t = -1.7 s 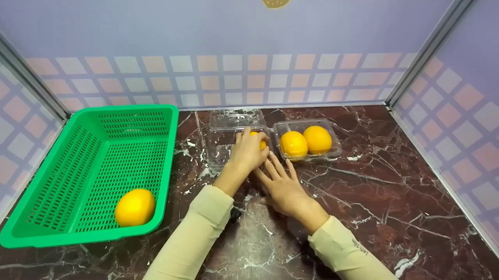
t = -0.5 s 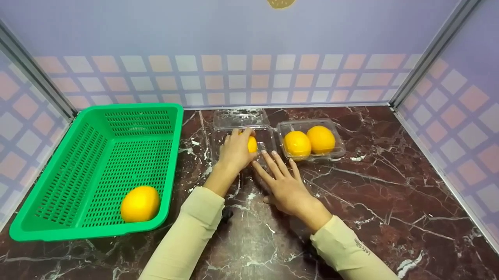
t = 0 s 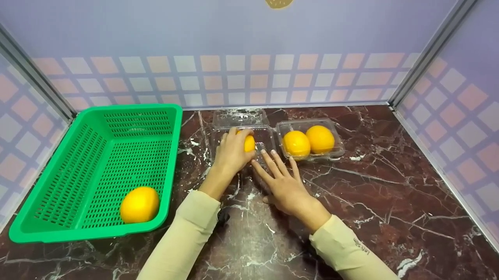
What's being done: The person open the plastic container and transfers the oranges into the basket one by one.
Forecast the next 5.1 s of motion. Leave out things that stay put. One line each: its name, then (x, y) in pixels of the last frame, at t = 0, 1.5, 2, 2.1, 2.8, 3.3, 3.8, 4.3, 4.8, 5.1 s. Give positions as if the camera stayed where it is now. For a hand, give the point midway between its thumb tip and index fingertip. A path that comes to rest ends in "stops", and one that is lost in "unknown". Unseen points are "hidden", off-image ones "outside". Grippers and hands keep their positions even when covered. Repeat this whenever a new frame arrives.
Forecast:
orange: (245, 142) (213, 141) (165, 145) (156, 149) (102, 169) (91, 188) (87, 197) stops
left hand: (251, 140) (220, 133) (175, 136) (166, 139) (112, 159) (102, 178) (99, 186) (99, 190) (98, 187) (100, 184)

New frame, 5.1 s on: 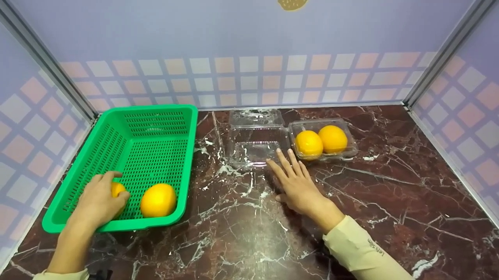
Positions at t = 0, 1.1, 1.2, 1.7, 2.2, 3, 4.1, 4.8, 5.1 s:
left hand: (123, 180) (128, 183) (127, 180) (135, 169) (213, 178) (275, 178) (294, 171) (303, 169) (303, 168)
right hand: (269, 176) (268, 175) (269, 175) (270, 174) (272, 175) (276, 176) (301, 169) (321, 165) (331, 164)

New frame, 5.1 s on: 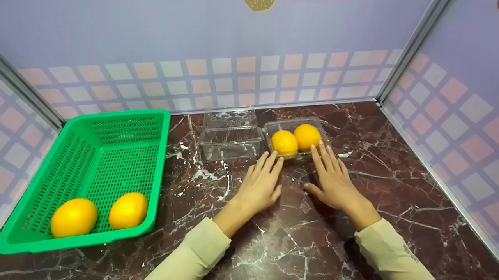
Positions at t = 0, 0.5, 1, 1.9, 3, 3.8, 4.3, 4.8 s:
clear plastic container with two oranges: (296, 140) (296, 140) (296, 139) (286, 142) (279, 146) stops
left hand: (279, 168) (280, 166) (279, 166) (272, 169) (264, 171) (258, 163) stops

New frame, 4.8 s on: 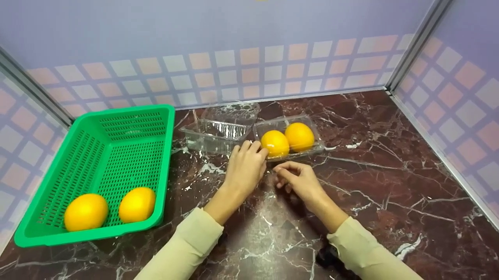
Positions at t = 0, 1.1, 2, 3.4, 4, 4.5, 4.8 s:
right hand: (272, 167) (265, 159) (267, 158) (267, 158) (266, 158) (266, 159) (278, 156)

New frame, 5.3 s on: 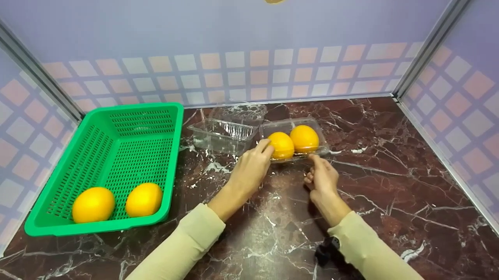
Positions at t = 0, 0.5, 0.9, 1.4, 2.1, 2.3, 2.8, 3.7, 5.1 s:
left hand: (268, 150) (266, 148) (266, 148) (268, 149) (313, 146) (319, 145) (319, 144) (319, 144) (278, 155)
right hand: (306, 155) (320, 150) stops

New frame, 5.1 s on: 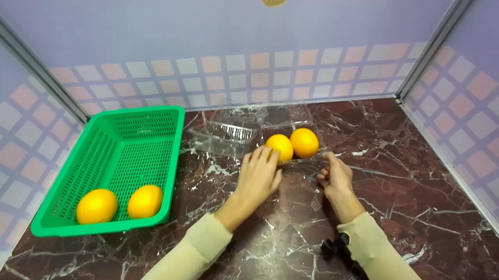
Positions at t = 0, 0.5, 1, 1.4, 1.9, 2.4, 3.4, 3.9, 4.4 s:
left hand: (278, 158) (269, 167) (269, 170) (271, 170) (271, 172) stops
right hand: (320, 154) (319, 153) (321, 154) (321, 153) (319, 152) (319, 153) (308, 160) (308, 170) (309, 170)

